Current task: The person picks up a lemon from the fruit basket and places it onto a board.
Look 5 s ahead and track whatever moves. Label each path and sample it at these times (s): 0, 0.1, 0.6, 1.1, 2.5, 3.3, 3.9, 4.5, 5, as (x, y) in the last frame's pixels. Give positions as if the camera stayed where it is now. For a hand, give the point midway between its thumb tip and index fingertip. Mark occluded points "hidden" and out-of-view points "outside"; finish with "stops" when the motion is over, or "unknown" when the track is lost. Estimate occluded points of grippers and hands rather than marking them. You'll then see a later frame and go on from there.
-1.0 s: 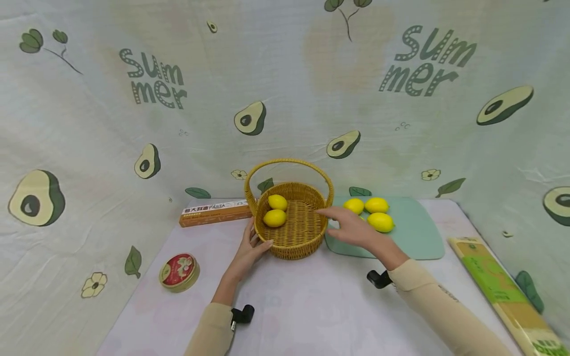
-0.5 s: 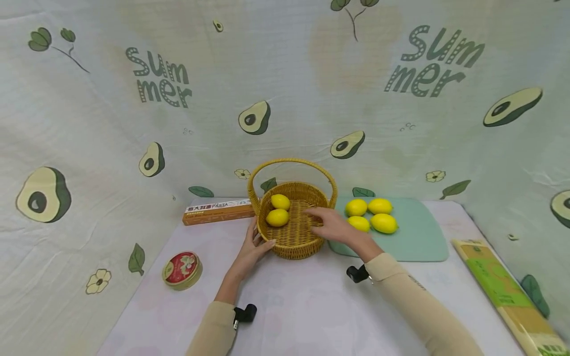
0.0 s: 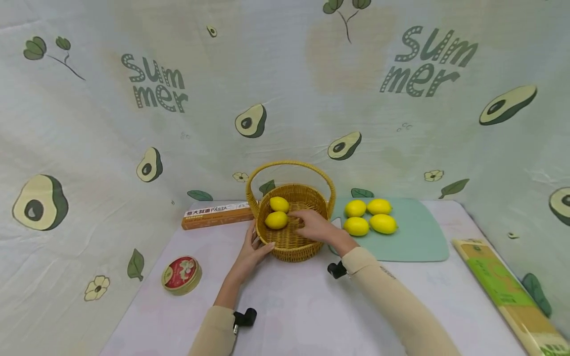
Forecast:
yellow lemon: (277, 221) (277, 221) (275, 222) (273, 230) (291, 237) (323, 231) (345, 239) (356, 249) (358, 247)
right hand: (292, 224) (290, 224) (280, 225) (276, 232) (289, 239) (323, 231) (346, 241) (357, 252) (362, 248)

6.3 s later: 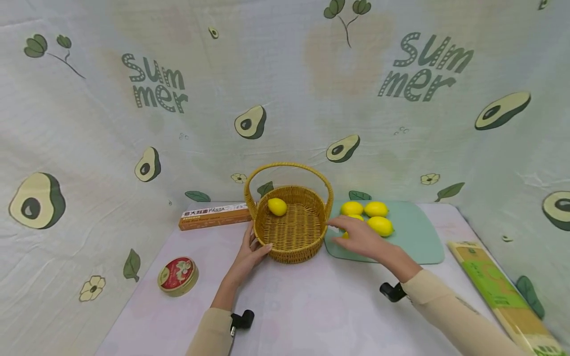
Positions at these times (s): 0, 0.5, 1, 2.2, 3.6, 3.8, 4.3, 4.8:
yellow lemon: (277, 207) (277, 207) (277, 207) (272, 210) (271, 233) (272, 235) (281, 234) (294, 235)
right hand: (331, 234) (305, 227) (291, 218) (276, 214) (271, 237) (273, 239) (283, 237) (296, 238)

